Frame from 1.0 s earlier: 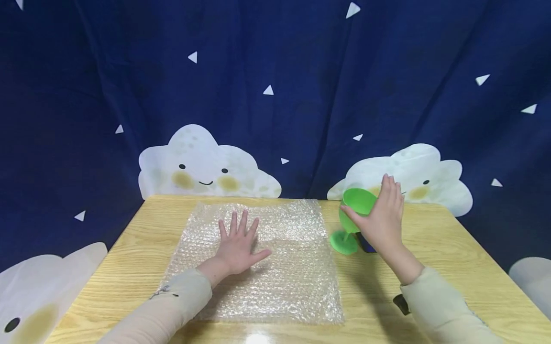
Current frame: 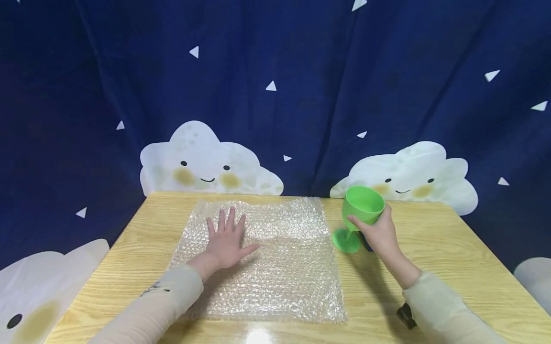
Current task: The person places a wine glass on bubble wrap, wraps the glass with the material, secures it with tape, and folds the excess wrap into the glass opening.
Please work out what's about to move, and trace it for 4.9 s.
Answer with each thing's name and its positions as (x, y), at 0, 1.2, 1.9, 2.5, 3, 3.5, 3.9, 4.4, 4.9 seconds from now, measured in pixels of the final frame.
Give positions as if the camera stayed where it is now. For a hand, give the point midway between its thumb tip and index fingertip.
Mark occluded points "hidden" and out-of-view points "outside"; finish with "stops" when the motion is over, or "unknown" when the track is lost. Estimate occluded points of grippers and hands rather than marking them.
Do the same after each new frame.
green plastic wine glass: (358, 218) (360, 217) (318, 214) (248, 232) (227, 246) (228, 246) (226, 250) (230, 252) (235, 252)
clear bubble wrap sheet: (257, 258) hidden (265, 256) (267, 250) (273, 246) (274, 248) (274, 248) (278, 251) (281, 253)
right hand: (367, 208) (370, 207) (330, 195) (257, 209) (234, 222) (235, 225) (233, 230) (243, 230) (250, 232)

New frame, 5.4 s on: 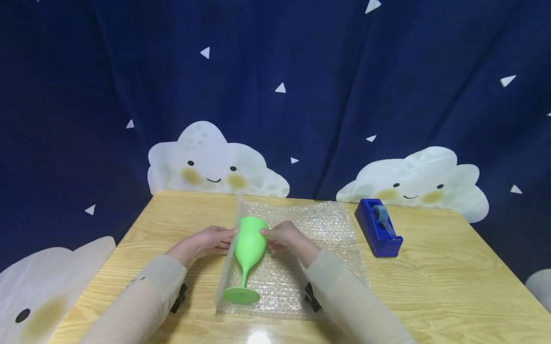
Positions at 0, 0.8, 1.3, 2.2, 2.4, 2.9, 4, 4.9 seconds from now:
green plastic wine glass: (249, 253) (258, 254) (259, 254) (264, 255) (265, 255) (267, 255) stops
left hand: (239, 233) (254, 234) (257, 233) (266, 233) (267, 233) (270, 232) (275, 231) (275, 231)
right hand: (266, 235) (275, 237) (278, 228) (278, 232) (279, 234) (281, 234) (291, 231) (289, 230)

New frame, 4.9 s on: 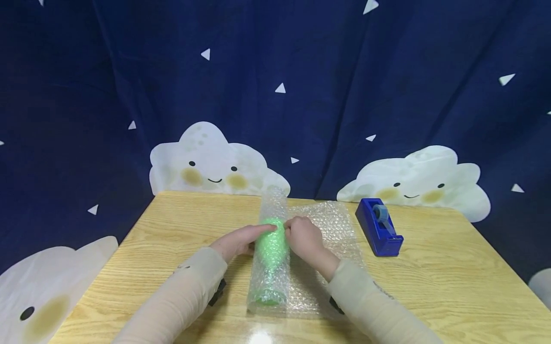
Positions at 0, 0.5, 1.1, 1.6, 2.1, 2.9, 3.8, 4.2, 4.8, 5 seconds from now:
green plastic wine glass: (272, 255) (275, 256) (279, 255) (282, 256) (285, 256) (289, 256) (292, 256) stops
clear bubble wrap sheet: (294, 259) (296, 260) (297, 259) (299, 258) (301, 258) (303, 257) stops
left hand: (276, 230) (274, 232) (279, 231) (280, 232) (280, 231) (282, 234) (288, 234) (288, 236) (296, 238) (296, 237)
right hand: (289, 230) (295, 236) (302, 237) (303, 236) (300, 234) (303, 237) (305, 240) (308, 241) stops

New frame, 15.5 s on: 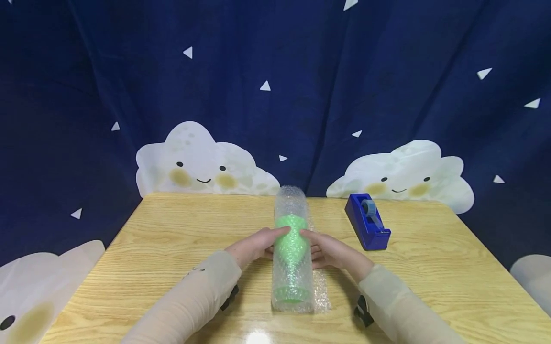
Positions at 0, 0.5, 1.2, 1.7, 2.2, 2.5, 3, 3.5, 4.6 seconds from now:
right hand: (303, 240) (302, 241) (307, 241) (307, 240) (310, 240) (313, 236) (312, 235) (314, 236) (310, 233)

